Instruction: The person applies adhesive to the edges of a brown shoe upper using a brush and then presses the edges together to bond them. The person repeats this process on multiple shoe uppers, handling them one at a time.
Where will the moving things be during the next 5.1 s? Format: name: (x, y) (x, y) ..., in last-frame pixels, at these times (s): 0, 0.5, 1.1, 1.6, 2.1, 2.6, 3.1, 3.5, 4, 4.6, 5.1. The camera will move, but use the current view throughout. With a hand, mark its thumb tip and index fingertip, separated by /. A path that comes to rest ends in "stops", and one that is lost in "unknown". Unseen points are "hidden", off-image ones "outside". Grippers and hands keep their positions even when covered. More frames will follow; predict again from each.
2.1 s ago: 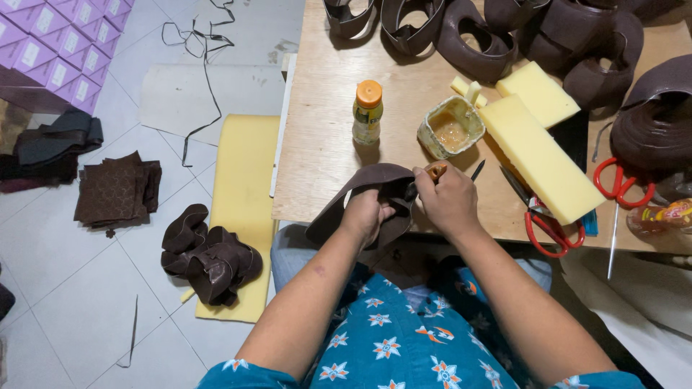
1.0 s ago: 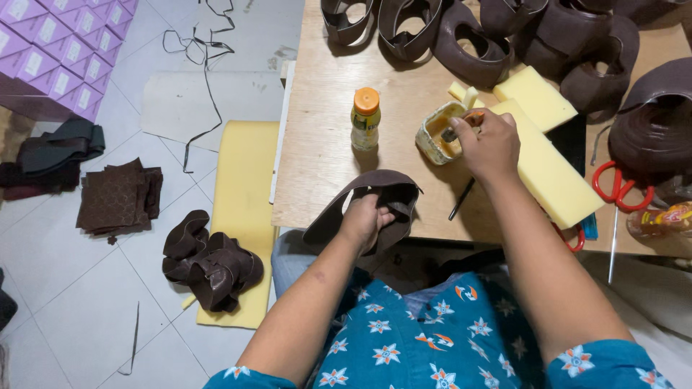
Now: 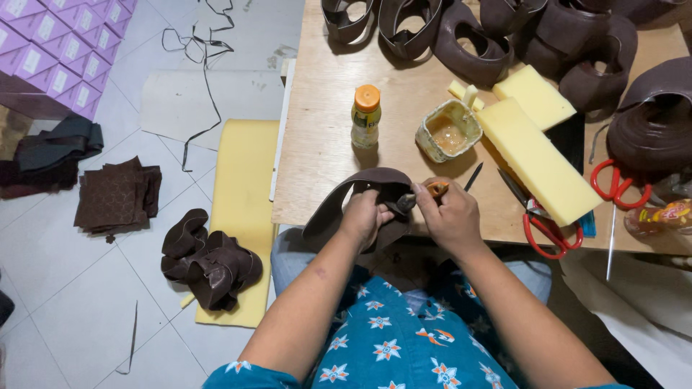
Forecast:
glue brush with orange handle: (424, 193) (426, 170) (418, 184) (470, 144) (497, 108) (403, 193) (401, 185) (405, 191) (415, 190) (400, 191) (472, 119)
brown shoe upper: (360, 205) (371, 222) (365, 224) stops
left hand: (376, 189)/(388, 188) (388, 197)/(395, 202) (378, 189)/(381, 192) (376, 188)/(378, 194) (380, 193)/(381, 201) (381, 195)/(383, 192) (382, 201)/(388, 191) (384, 200)/(385, 199) (382, 201)/(380, 202) (382, 204)/(387, 195) (382, 202)/(380, 203)
right hand: (423, 185)/(428, 188) (418, 166)/(422, 167) (406, 187)/(411, 182) (471, 147)/(472, 141) (487, 114)/(498, 107) (395, 201)/(399, 188) (398, 196)/(399, 183) (400, 203)/(401, 190) (412, 195)/(415, 185) (397, 199)/(398, 186) (461, 122)/(470, 118)

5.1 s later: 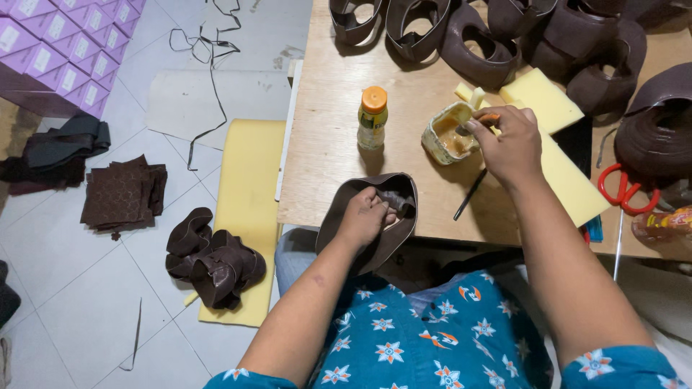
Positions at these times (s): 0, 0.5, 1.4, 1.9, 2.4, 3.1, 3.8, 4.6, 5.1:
glue brush with orange handle: (479, 122) (470, 154) (429, 196) (421, 196) (411, 190) (425, 187) (459, 187) (469, 196) (625, 201)
brown shoe upper: (368, 221) (368, 221) (368, 222) (367, 222) (367, 221) (367, 219) (367, 220) (385, 226) (489, 193)
left hand: (387, 203)/(385, 204) (388, 203)/(387, 204) (388, 204)/(391, 200) (387, 204)/(387, 202) (387, 203)/(390, 197) (388, 204)/(391, 200) (387, 205)/(390, 201) (407, 223)/(418, 223) (432, 226)/(444, 200)
right hand: (468, 125)/(476, 121) (475, 149)/(474, 145) (426, 196)/(429, 191) (416, 199)/(418, 192) (406, 194)/(408, 184) (424, 189)/(427, 183) (470, 165)/(462, 165) (459, 206)/(457, 196) (601, 183)/(597, 180)

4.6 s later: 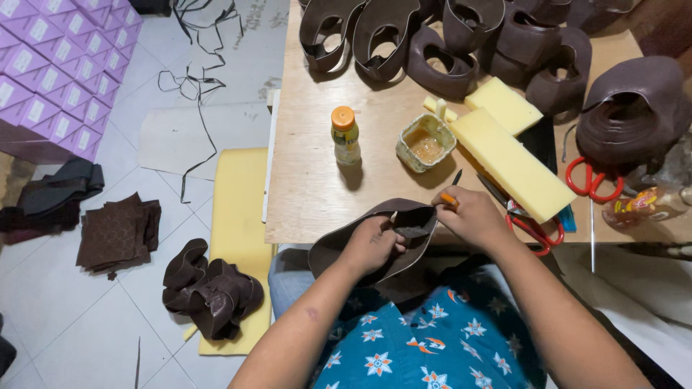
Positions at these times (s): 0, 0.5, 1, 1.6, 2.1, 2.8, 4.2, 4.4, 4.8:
glue brush with orange handle: (448, 200) (590, 191) (606, 142) (586, 53) (466, 76) (552, 90) (421, 213) (426, 215) (448, 191)
brown shoe upper: (373, 238) (465, 195) (534, 56) outside (538, 7) stops
brown shoe upper: (441, 65) (441, 65) (441, 65) (441, 65) (441, 65) (486, 41) (341, 234) (344, 234) (344, 227)
left hand: (393, 232)/(404, 231) (409, 230)/(416, 204) (372, 198)/(367, 196) (376, 215)/(364, 214) (377, 219)/(365, 217) (375, 207)/(367, 205) (395, 223)/(381, 230) (389, 223)/(382, 229) (375, 223)/(375, 208)
right hand: (439, 210)/(437, 202) (565, 176)/(563, 173) (609, 112)/(608, 115) (603, 23)/(610, 26) (460, 92)/(460, 79) (528, 70)/(528, 65) (398, 216)/(399, 211) (402, 216)/(405, 211) (431, 183)/(433, 185)

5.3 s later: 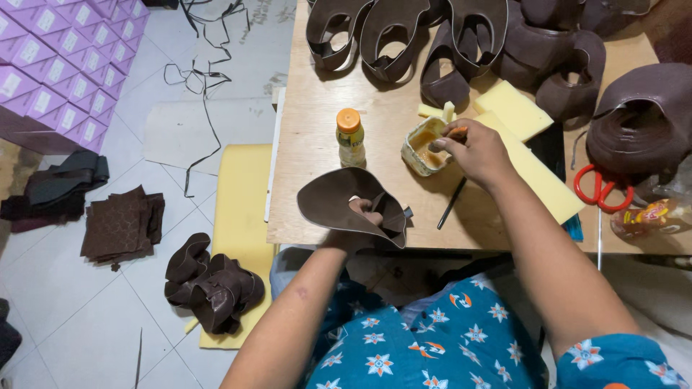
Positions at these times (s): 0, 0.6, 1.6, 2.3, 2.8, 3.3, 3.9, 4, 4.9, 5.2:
glue brush with orange handle: (450, 136) (408, 200) (472, 131) (467, 126) (414, 190) (409, 194) (398, 193) (408, 191) (442, 173) (392, 200)
brown shoe upper: (353, 206) (339, 213) (353, 225) (353, 221) stops
left hand: (380, 215)/(369, 205) (294, 209)/(300, 207) (374, 210)/(376, 203) (380, 207)/(380, 190) (385, 211)/(375, 181) (387, 212)/(373, 179) (386, 213)/(366, 174) stops
right hand: (440, 139)/(447, 131) (401, 211)/(407, 201) (465, 125)/(466, 131) (455, 134)/(459, 124) (409, 194)/(412, 186) (405, 196)/(407, 190) (397, 197)/(397, 189) (409, 192)/(407, 186) (439, 175)/(442, 167) (385, 203)/(388, 191)

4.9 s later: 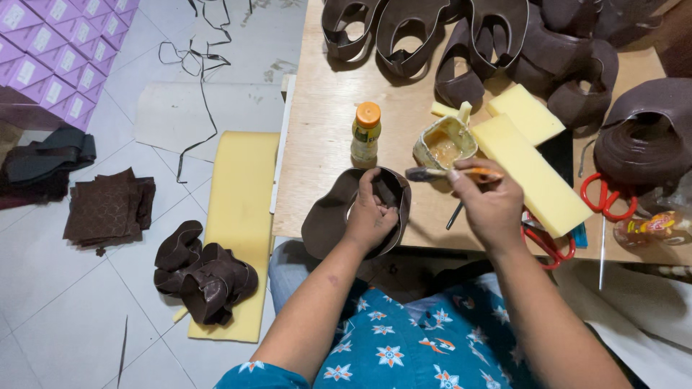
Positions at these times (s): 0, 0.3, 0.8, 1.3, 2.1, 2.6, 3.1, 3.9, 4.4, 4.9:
glue brush with orange handle: (454, 174) (402, 198) (408, 185) (408, 202) (482, 132) (418, 185) (427, 199) (423, 197) (416, 196) (440, 191)
brown shoe upper: (356, 213) (352, 214) (351, 215) (353, 216) (356, 211) (356, 211) (358, 214) (373, 227) stops
left hand: (392, 210)/(374, 170) (389, 213)/(374, 169) (390, 211)/(369, 169) (388, 213)/(367, 166) (392, 212)/(368, 169) (391, 211)/(372, 165) (392, 209)/(372, 166) (377, 205)/(370, 172) (387, 211)/(381, 178) (385, 210)/(377, 175)
right hand: (452, 176)/(455, 168) (394, 201)/(398, 189) (406, 192)/(408, 183) (404, 209)/(406, 199) (473, 139)/(478, 131) (405, 187)/(416, 181) (423, 202)/(427, 196) (426, 197)/(424, 191) (409, 201)/(417, 189) (452, 176)/(445, 182)

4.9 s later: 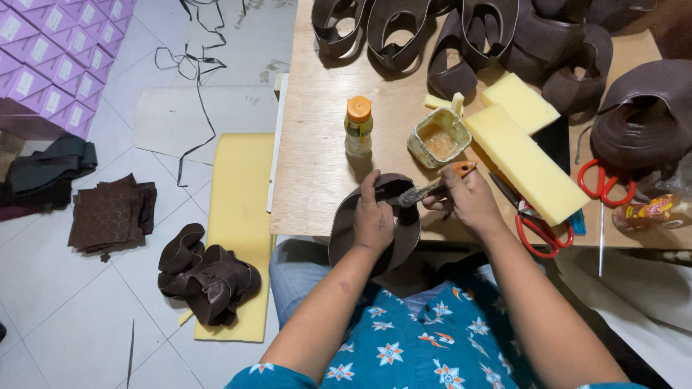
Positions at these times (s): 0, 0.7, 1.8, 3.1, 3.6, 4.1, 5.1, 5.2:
glue brush with orange handle: (437, 184) (435, 183) (421, 178) (401, 207) (384, 176) (459, 125) (385, 210) (387, 206)
brown shoe upper: (373, 223) (375, 223) (366, 226) (324, 182) (338, 180) (341, 184) (340, 178) (336, 186)
left hand: (382, 204)/(374, 170) (382, 205)/(375, 174) (387, 199)/(378, 172) (384, 228)/(370, 211) (394, 235)/(389, 217) (392, 242)/(375, 217) (382, 235)/(363, 213) (384, 236)/(369, 217)
right hand: (448, 168)/(442, 174) (430, 180)/(436, 178) (418, 190)/(416, 177) (390, 217)/(388, 199) (379, 204)/(378, 175) (448, 131)/(455, 123) (380, 221)/(379, 210) (385, 219)/(385, 209)

